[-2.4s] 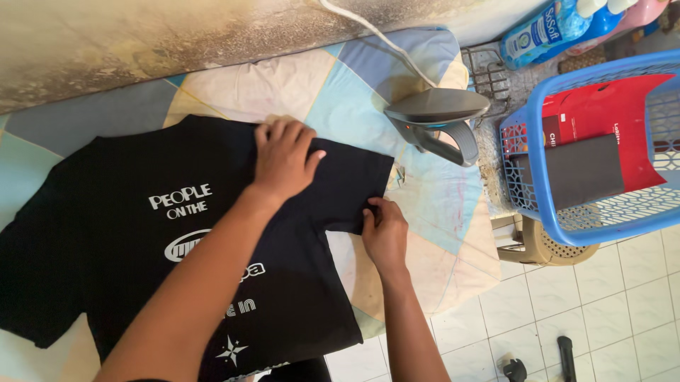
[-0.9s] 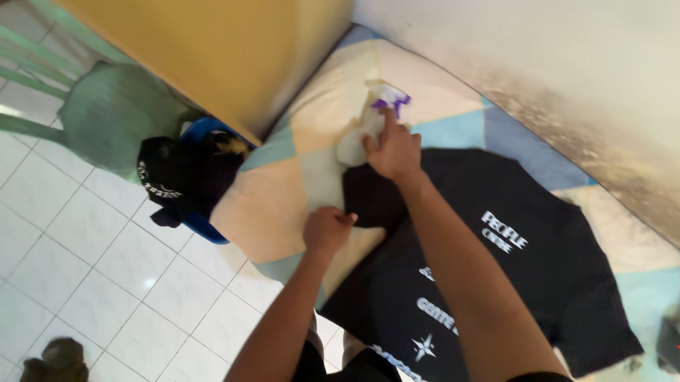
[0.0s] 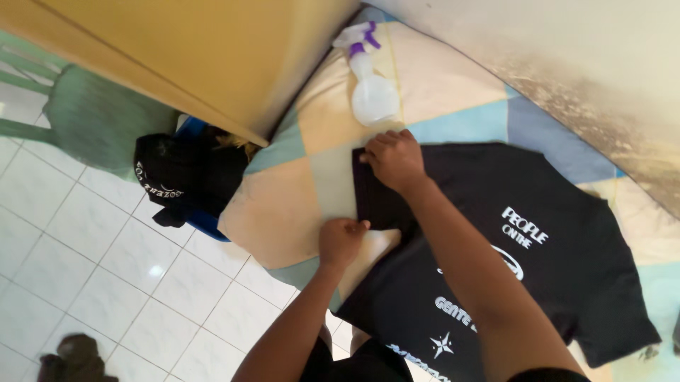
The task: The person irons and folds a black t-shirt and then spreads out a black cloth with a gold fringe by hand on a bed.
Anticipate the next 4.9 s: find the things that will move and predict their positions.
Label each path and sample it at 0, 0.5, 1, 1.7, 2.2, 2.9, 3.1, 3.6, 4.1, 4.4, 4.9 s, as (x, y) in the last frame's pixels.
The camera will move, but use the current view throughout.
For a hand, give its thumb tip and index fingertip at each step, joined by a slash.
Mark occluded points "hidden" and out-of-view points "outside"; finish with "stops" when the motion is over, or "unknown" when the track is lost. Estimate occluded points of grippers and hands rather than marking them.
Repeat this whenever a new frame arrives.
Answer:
black printed t-shirt: (499, 265) (485, 277) (498, 288) (505, 278) (500, 280) (493, 268) (503, 279) stops
grey corded clothes iron: outside outside outside (441, 191) (411, 174) (413, 171) (425, 218) (424, 215) (424, 201) (424, 188) (429, 201)
left hand: (368, 222)/(358, 232) (355, 207)/(339, 228) (369, 216)/(347, 234) (376, 237)/(370, 254) (372, 239)/(370, 251) (364, 237)/(364, 246) (354, 242)/(353, 254) (348, 246)/(351, 258) (349, 243)/(349, 258) (352, 245)/(345, 266) (352, 241)/(342, 263)
right hand: (362, 161)/(372, 158) (626, 318)/(626, 314) outside (408, 211)/(424, 199) (372, 176)/(395, 169) (379, 181)/(403, 177) (399, 241)/(406, 225) (396, 239)/(403, 228) (398, 225)/(414, 215) (386, 203)/(405, 194) (400, 221)/(412, 210)

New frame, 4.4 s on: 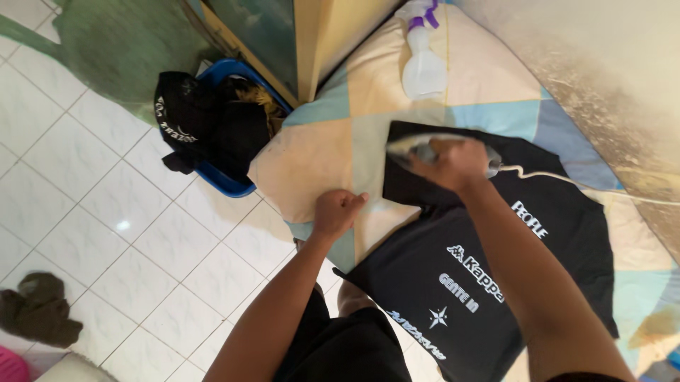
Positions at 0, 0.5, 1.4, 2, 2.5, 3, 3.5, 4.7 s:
grey corded clothes iron: (444, 155) (456, 170) (493, 134) outside (656, 349) (649, 355) (645, 376) outside
left hand: (365, 196)/(352, 215) (365, 192)/(350, 212) (367, 196)/(359, 211) (448, 242)/(441, 243) (463, 261)/(456, 261) (459, 268)/(472, 250) (445, 266)/(461, 239) (438, 262)/(452, 235)
right hand: (410, 159)/(429, 154) (419, 180)/(432, 172) (426, 136)/(441, 125) (597, 339)/(603, 351) (586, 294)/(583, 304) (560, 305)/(562, 309) (548, 326)/(551, 326) (646, 356)/(639, 356)

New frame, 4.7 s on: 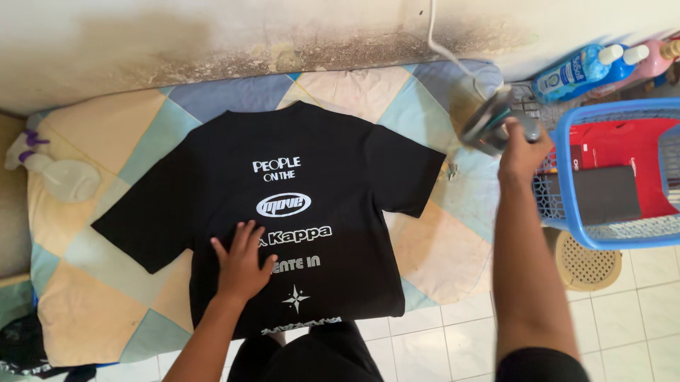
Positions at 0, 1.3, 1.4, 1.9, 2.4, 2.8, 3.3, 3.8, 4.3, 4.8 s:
black printed t-shirt: (287, 218) (297, 208) (295, 210) (281, 220) (293, 232) (289, 232) (300, 227) (302, 227) (300, 221) (287, 220)
grey corded clothes iron: (497, 122) (479, 135) stops
left hand: (274, 258)/(261, 230) (238, 324)/(232, 321) (230, 325)/(221, 325) (219, 327)/(211, 339) (282, 285)/(271, 294) (319, 241)/(308, 249) (321, 184)/(349, 184) (340, 179)/(355, 172) (282, 162)/(297, 153) (257, 192)/(255, 195)
right hand: (501, 125)/(505, 127) (399, 297)/(411, 290) (405, 297)/(417, 291) (427, 250)/(439, 244) (428, 206)/(445, 211) (430, 206)/(450, 198) (350, 225)/(350, 195) (406, 323)/(411, 311) (347, 361)/(358, 369) (338, 292)/(340, 293)

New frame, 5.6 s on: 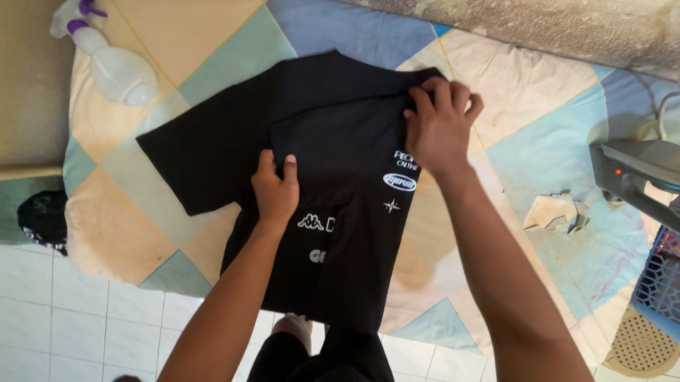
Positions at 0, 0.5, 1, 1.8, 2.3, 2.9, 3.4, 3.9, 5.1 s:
black printed t-shirt: (324, 186) (329, 183) (327, 175) (334, 163) (317, 184) (281, 196) (330, 168) (332, 165) (323, 166)
left hand: (292, 155)/(288, 159) (296, 155)/(285, 150) (344, 168)/(329, 141) (195, 170)/(191, 175) (192, 266)/(174, 270) (250, 338)/(242, 332) (314, 308)/(313, 298) (321, 99)/(305, 45) (319, 141)/(308, 87)
right hand: (409, 115)/(417, 87) (399, 124)/(403, 103) (390, 148)/(399, 125) (367, 178)/(373, 154) (249, 125)/(260, 121) (303, 101)/(303, 89) (415, 150)/(422, 131) (407, 161)/(420, 145) (303, 166)/(341, 102)

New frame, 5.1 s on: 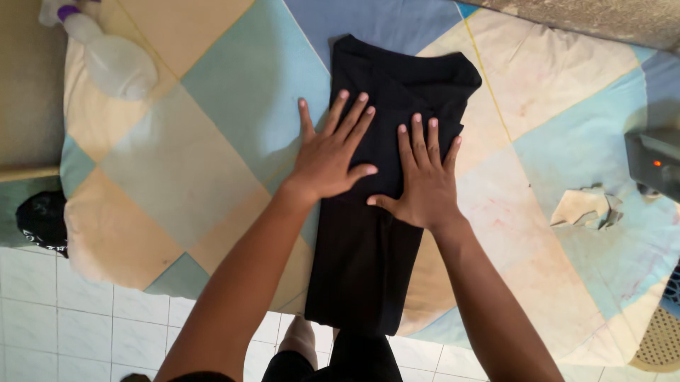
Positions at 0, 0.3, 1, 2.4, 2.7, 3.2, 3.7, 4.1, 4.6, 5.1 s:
black printed t-shirt: (377, 186) (377, 186) (376, 191) (366, 213) (377, 145) (375, 168) (378, 164) (386, 147) (462, 236) (484, 246)
left hand: (379, 166)/(368, 108) (312, 235)/(305, 238) (320, 313)/(314, 303) (275, 218)/(318, 211) (306, 144)/(285, 140) (313, 238)/(306, 234) (303, 241)/(292, 227) (287, 256)/(282, 248) (383, 278)/(384, 262) (462, 262)/(481, 216)
right hand: (364, 194)/(404, 123) (406, 238)/(421, 209) (371, 329)/(377, 334) (462, 250)/(425, 237) (454, 132)/(447, 120) (406, 241)/(407, 247) (407, 253)/(400, 253) (392, 212)/(397, 200) (520, 266)/(554, 260) (482, 278)/(519, 243)

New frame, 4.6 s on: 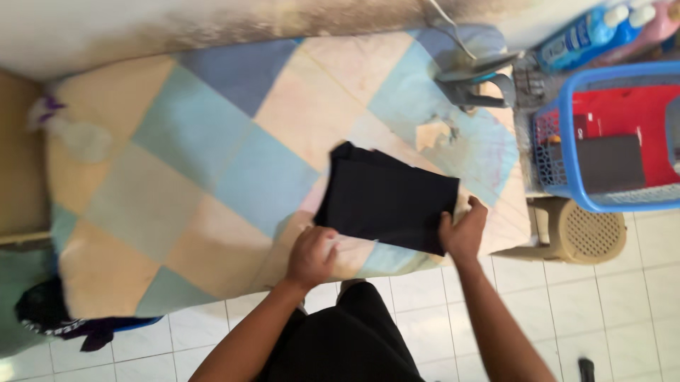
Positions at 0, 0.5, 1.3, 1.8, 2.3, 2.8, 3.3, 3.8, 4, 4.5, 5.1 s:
black printed t-shirt: (388, 199) (414, 206) (393, 201) (384, 206) (389, 205) (393, 198) (399, 196) (404, 190) (404, 190) (406, 200) (400, 200)
grey corded clothes iron: (478, 82) (478, 82) (482, 66) (397, 175) (383, 167) (433, 194) (404, 176) (410, 189) (394, 200) (484, 224) (535, 153)
left hand: (335, 244)/(332, 232) (402, 224)/(403, 185) (338, 222)/(324, 219) (339, 223)/(331, 227) (337, 221)/(331, 225) (335, 225)/(328, 226) (335, 224)/(328, 226) (324, 214)/(316, 215) (325, 210)/(318, 210) (349, 223)/(340, 224) (422, 218)/(418, 178)
right hand: (447, 214)/(470, 201) (424, 233)/(442, 198) (497, 78)/(510, 77) (374, 176)/(393, 174) (364, 177)/(380, 170) (404, 200)/(420, 195) (373, 186)/(385, 179) (387, 212)/(395, 201) (375, 222)/(382, 211) (459, 239)/(475, 235) (497, 176)/(519, 170)

